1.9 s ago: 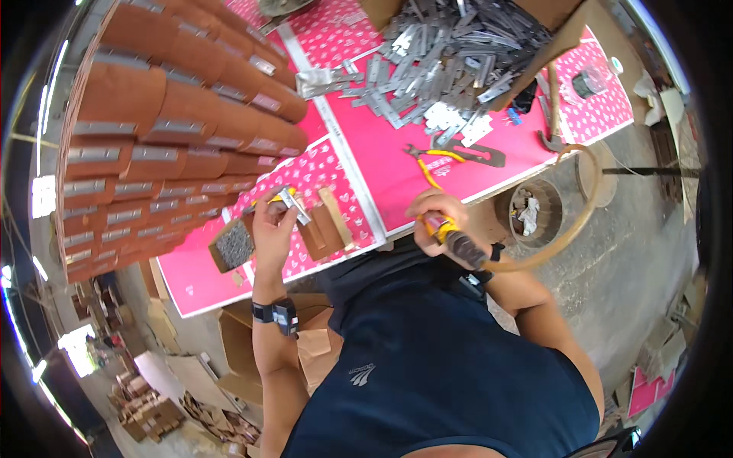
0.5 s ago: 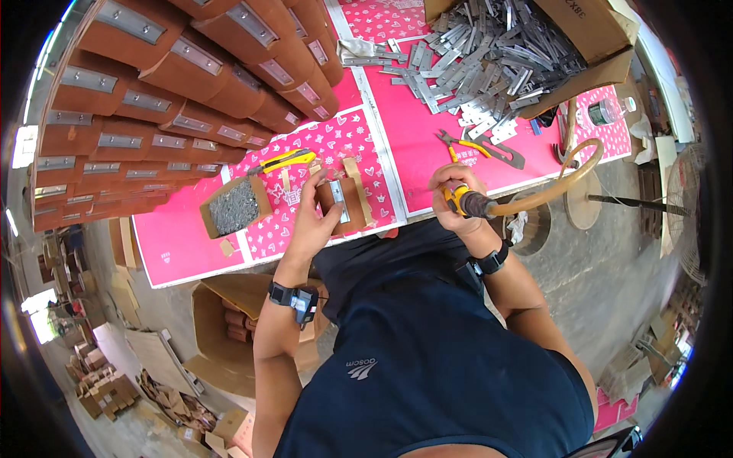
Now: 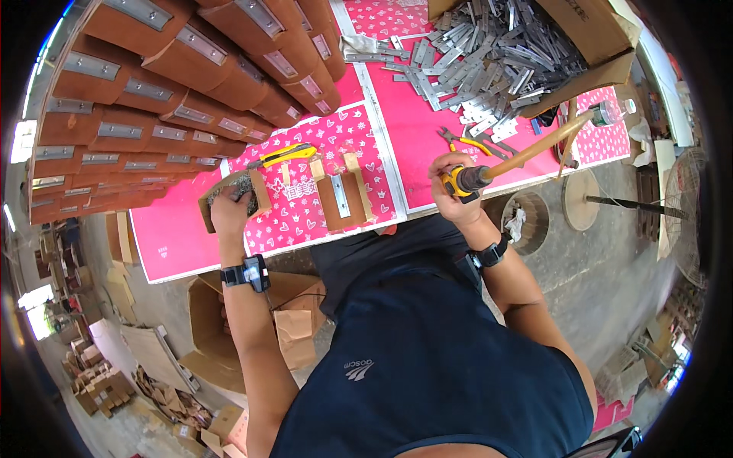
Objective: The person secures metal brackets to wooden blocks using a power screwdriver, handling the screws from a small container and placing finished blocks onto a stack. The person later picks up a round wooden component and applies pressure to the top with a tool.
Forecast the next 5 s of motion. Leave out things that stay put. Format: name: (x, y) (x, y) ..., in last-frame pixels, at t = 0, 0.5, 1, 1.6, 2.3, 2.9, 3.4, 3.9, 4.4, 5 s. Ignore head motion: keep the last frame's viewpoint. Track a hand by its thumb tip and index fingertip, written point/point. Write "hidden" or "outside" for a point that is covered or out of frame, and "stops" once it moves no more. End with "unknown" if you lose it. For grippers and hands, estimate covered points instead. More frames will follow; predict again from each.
yellow power screwdriver: (462, 182) (462, 178) (463, 175) (472, 164) (459, 162) (438, 164) (433, 170) (420, 189) (383, 173) (385, 176)
small metal screw: hidden hidden hidden hidden (288, 234) (352, 225) (353, 226) (354, 221) (351, 201) hidden
left hand: (246, 192)/(236, 187) (246, 195)/(239, 197) (227, 192)/(225, 191) (317, 214)/(319, 209) (295, 226)/(292, 221) (347, 227)/(346, 220) (351, 229)/(348, 223) (354, 224)/(350, 216) (349, 207)/(345, 198) (366, 215)/(330, 186)
right hand: (432, 175)/(440, 162) (432, 175)/(437, 164) (434, 171)/(439, 162) (430, 171)/(433, 146) (420, 175)/(420, 148) (384, 182)/(386, 154) (384, 187)/(385, 160) (367, 205)/(365, 183) (341, 191)/(335, 173) (340, 194)/(337, 173)

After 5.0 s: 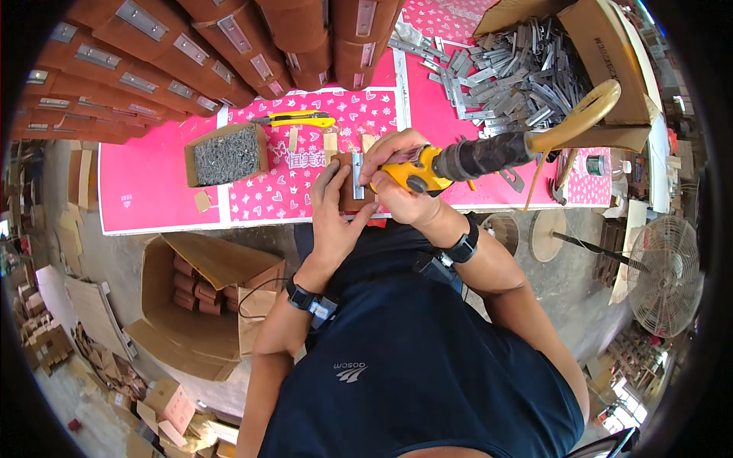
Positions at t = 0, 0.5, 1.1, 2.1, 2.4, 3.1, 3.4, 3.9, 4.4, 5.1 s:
yellow power screwdriver: (429, 168) (423, 162) (428, 167) (447, 166) (442, 165) (408, 145) (409, 147) (471, 169) (489, 174) (481, 174)
small metal screw: hidden hidden hidden hidden hidden hidden hidden hidden (352, 206) (366, 211)
left hand: (372, 203)/(344, 164) (361, 194)/(354, 175) (359, 190)/(358, 180) (350, 190)/(350, 179) (309, 180)/(309, 173) (318, 182)/(320, 178) (314, 180)/(316, 176) (290, 189)/(294, 177) (348, 204)/(346, 196) (362, 213)/(359, 207)
right hand: (373, 174)/(381, 151) (372, 173)/(376, 151) (374, 177)/(377, 158) (397, 170)/(404, 149) (394, 166)/(404, 146) (362, 164)/(366, 153) (362, 166)/(366, 152) (422, 171)/(433, 151) (441, 178)/(449, 155) (429, 184)/(436, 158)

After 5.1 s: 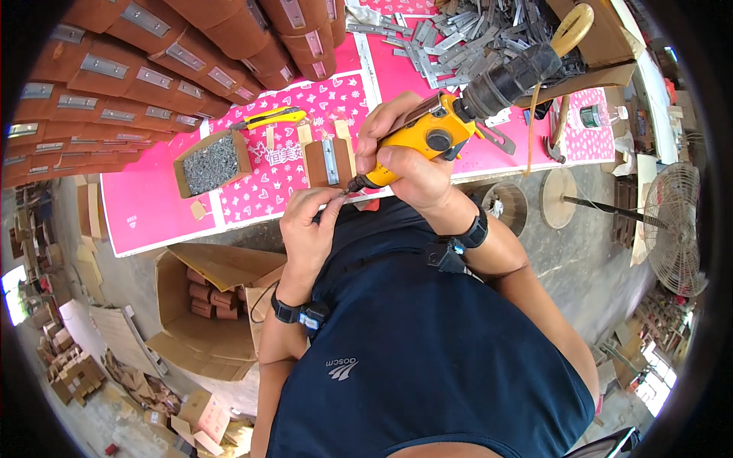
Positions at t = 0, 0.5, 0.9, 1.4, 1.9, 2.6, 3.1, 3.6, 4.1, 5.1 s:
yellow power screwdriver: (435, 132) (422, 139) (388, 129) (371, 123) (376, 147) (431, 151) (425, 149) (426, 148) (451, 113) (421, 126)
small metal screw: (344, 194) (345, 194) (337, 170) hidden hidden hidden hidden hidden hidden hidden
left hand: (340, 196)/(336, 190) (342, 196)/(338, 190) (333, 174)/(329, 166) (354, 188)/(315, 152) (350, 189)/(319, 154) (228, 159)/(224, 158) (221, 157)/(218, 156) (227, 145)/(225, 142) (325, 180)/(326, 171) (341, 186)/(339, 177)
right hand: (381, 151)/(381, 124) (366, 162)/(364, 138) (344, 147)/(339, 126) (330, 146)/(327, 133) (330, 165)/(328, 144) (396, 157)/(400, 143) (395, 155)/(398, 140) (396, 154)/(399, 141) (398, 125)/(398, 98) (363, 150)/(363, 125)

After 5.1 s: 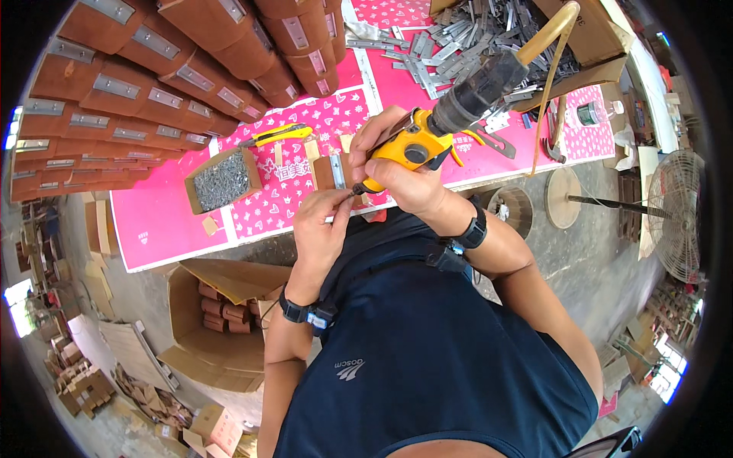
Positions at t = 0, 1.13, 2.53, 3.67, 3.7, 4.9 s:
yellow power screwdriver: (421, 139) (375, 119) (453, 152) (452, 156) (454, 156) (479, 139)
brown cylindrical wooden block: (334, 175) (337, 181) (342, 178) (296, 183) (285, 183) (184, 219)
flat metal bracket: (338, 172) (337, 174) hidden (305, 201) (296, 203) hidden
left hand: (349, 200)/(347, 190) (348, 178)/(323, 150) (346, 200)/(335, 145) (305, 205)/(259, 167) (298, 205)/(246, 168) (188, 297)/(181, 302)
right hand: (369, 164)/(368, 140) (335, 137)/(333, 117) (424, 153)/(430, 140) (418, 156)/(423, 144) (422, 155)/(426, 144) (448, 138)/(453, 125)

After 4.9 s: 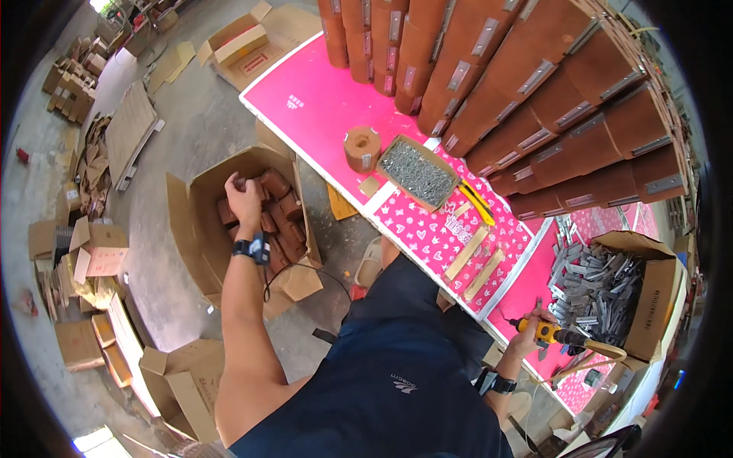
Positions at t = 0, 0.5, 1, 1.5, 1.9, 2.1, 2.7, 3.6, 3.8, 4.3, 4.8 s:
yellow power screwdriver: (546, 332) (558, 339) (553, 335) (544, 334) (534, 335) (526, 328) (511, 326) (506, 347) (508, 345) (512, 343) (510, 349)
brown cylindrical wooden block: hidden hidden (244, 234) (254, 214) (347, 221) (456, 267) (473, 266) hidden hidden (469, 266) (469, 266)
flat metal bracket: hidden hidden hidden hidden hidden hidden hidden hidden hidden (515, 261) (516, 232)
flat metal bracket: hidden hidden hidden hidden hidden hidden hidden (541, 271) (539, 273) (529, 271) (516, 268)
left hand: (250, 177)/(237, 170) (261, 231)/(240, 228) (259, 236)/(236, 242) (251, 211)/(249, 210) (323, 205)/(337, 179) (449, 241)/(467, 234) (477, 251)/(487, 243) (545, 265)/(554, 265) (535, 269)/(538, 266) (515, 265)/(518, 252) (518, 241)/(513, 240)
right hand: (533, 314)/(544, 311) (551, 322)/(556, 320) (556, 319)/(561, 321) (537, 316)/(548, 317) (523, 313)/(536, 315) (519, 310)/(528, 310) (505, 312)/(518, 311) (507, 325)/(520, 327) stops

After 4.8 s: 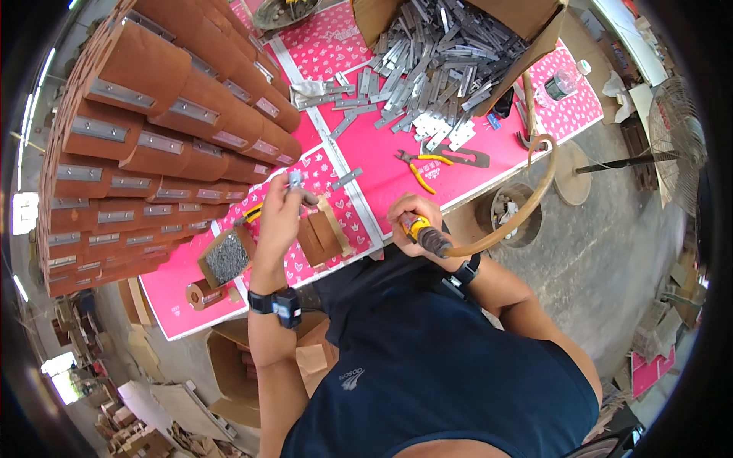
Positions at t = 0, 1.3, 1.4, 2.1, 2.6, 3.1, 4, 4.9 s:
yellow power screwdriver: (424, 232) (429, 221) (430, 220) (434, 217) (442, 190) (433, 211) (431, 209) (353, 207)
flat metal bracket: (295, 181) (314, 226) (316, 232) (311, 237) stops
left hand: (301, 186)/(305, 184) (312, 223)/(306, 204) (315, 229)/(307, 209) (309, 257)/(291, 231) outside (237, 255)/(231, 253) (224, 257)/(222, 258) (324, 264)/(322, 257)
right hand: (393, 220)/(396, 212) (394, 210)/(396, 204) (394, 210)/(397, 203) (393, 210)/(395, 200) (407, 196)/(408, 180) (396, 209)/(400, 197) (395, 208)/(397, 196) (320, 234)/(311, 210)

